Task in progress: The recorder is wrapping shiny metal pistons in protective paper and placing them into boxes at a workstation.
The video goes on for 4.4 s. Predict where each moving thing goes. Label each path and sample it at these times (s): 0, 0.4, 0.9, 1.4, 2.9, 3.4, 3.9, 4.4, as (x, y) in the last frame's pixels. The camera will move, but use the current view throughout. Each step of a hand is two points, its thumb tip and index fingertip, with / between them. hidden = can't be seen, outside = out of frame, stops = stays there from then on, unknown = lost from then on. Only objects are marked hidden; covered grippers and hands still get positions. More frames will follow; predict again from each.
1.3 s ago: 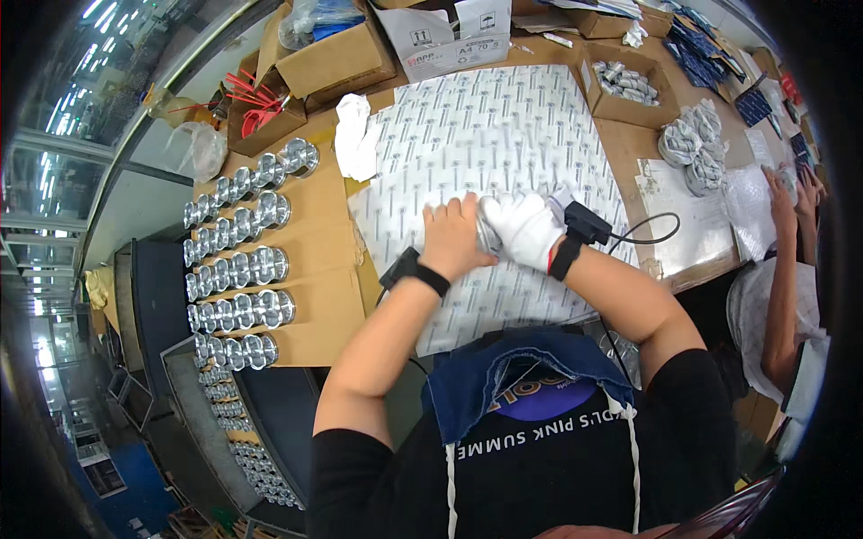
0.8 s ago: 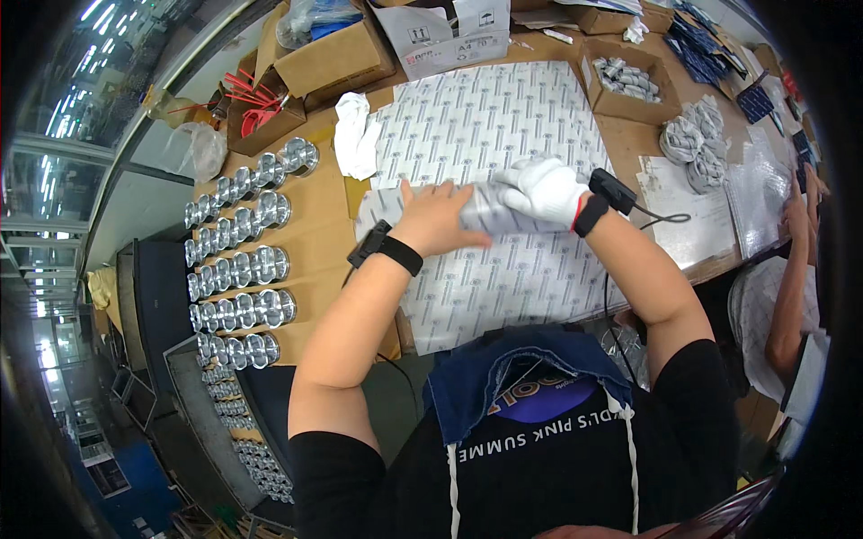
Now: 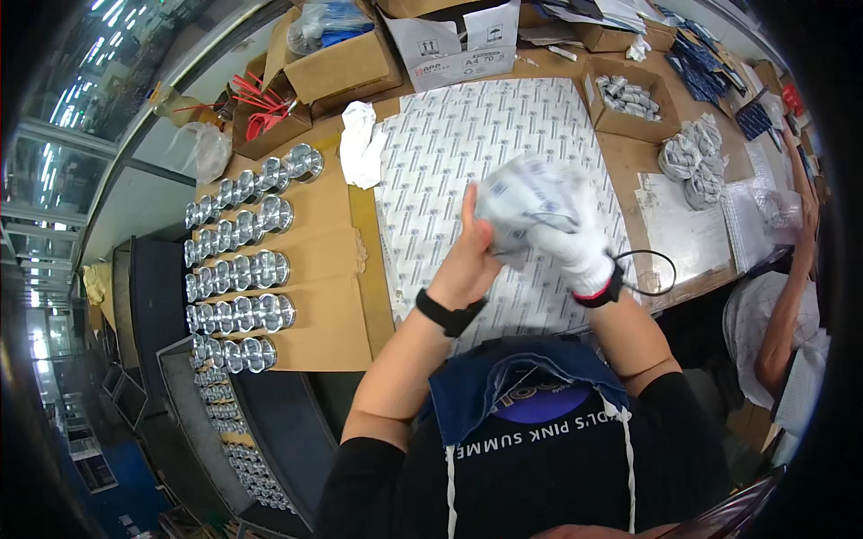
printed wrapping paper sheet: (523, 209) (516, 237) (506, 262) (632, 219) (699, 141) hidden hidden hidden
left hand: (489, 222)/(492, 192) (493, 244)/(471, 213) (491, 279)/(491, 238) (489, 284)/(473, 244) unknown
right hand: (524, 225)/(566, 161) (522, 250)/(529, 206) (505, 279)/(514, 241) (634, 223)/(640, 206) (634, 95)/(633, 97) (679, 147)/(690, 116) (652, 128)/(644, 95) (298, 324)/(270, 328)

